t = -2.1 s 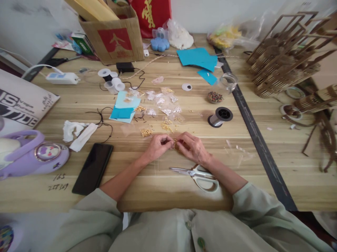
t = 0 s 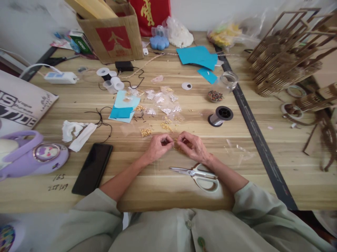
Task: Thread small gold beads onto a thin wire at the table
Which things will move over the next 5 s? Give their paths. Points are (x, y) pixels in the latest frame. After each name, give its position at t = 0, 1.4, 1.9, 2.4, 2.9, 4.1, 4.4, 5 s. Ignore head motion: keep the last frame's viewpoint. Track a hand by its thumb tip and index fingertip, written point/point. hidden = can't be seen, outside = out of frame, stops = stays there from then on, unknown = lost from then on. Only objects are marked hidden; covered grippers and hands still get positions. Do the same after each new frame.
right hand: (178, 144)/(179, 144) (194, 129)/(192, 125) (201, 136)/(197, 145) (225, 123)/(212, 133) (209, 142)/(207, 138) (185, 134)/(185, 135) (186, 134)/(187, 136) (184, 137)/(185, 137)

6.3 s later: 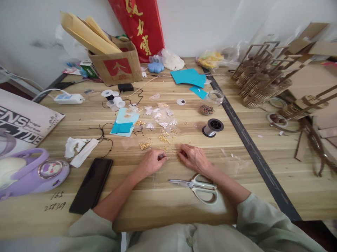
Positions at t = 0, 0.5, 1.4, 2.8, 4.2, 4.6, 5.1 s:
thin wire with small gold beads: (172, 156) (170, 156) (170, 157) (169, 158) (170, 158) (171, 154) (174, 163)
left hand: (168, 158)/(166, 161) (167, 158)/(166, 160) (167, 158)/(166, 160) (165, 159)/(161, 162) (160, 160)/(159, 161) (161, 154)/(159, 156) (176, 166)/(173, 170)
right hand: (181, 153)/(181, 154) (179, 160)/(180, 163) (177, 155)/(179, 156) (187, 163)/(182, 162) (184, 159)/(186, 161) (189, 150)/(187, 154) (183, 157)/(174, 160)

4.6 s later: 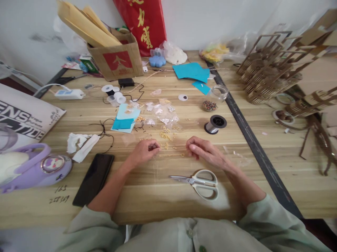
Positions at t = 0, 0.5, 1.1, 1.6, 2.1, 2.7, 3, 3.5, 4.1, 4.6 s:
thin wire with small gold beads: (172, 150) (175, 160) (176, 159) (175, 155) (176, 153) (176, 153) (173, 155) (172, 155) stops
left hand: (162, 150)/(160, 153) (177, 163)/(174, 167) (174, 161)/(171, 162) (175, 159)/(174, 156) (175, 158)/(174, 160) (169, 154)/(169, 155) (162, 154)/(163, 157) (161, 155)/(160, 159) (158, 155)/(158, 158) (158, 156)/(157, 158)
right hand: (190, 147)/(188, 151) (184, 154)/(175, 156) (178, 161)/(179, 162) (178, 155)/(180, 156) (181, 151)/(181, 151) (198, 139)/(198, 141) (197, 154)/(187, 149) (197, 165)/(184, 155) (196, 165)/(184, 155) (193, 167)/(183, 155)

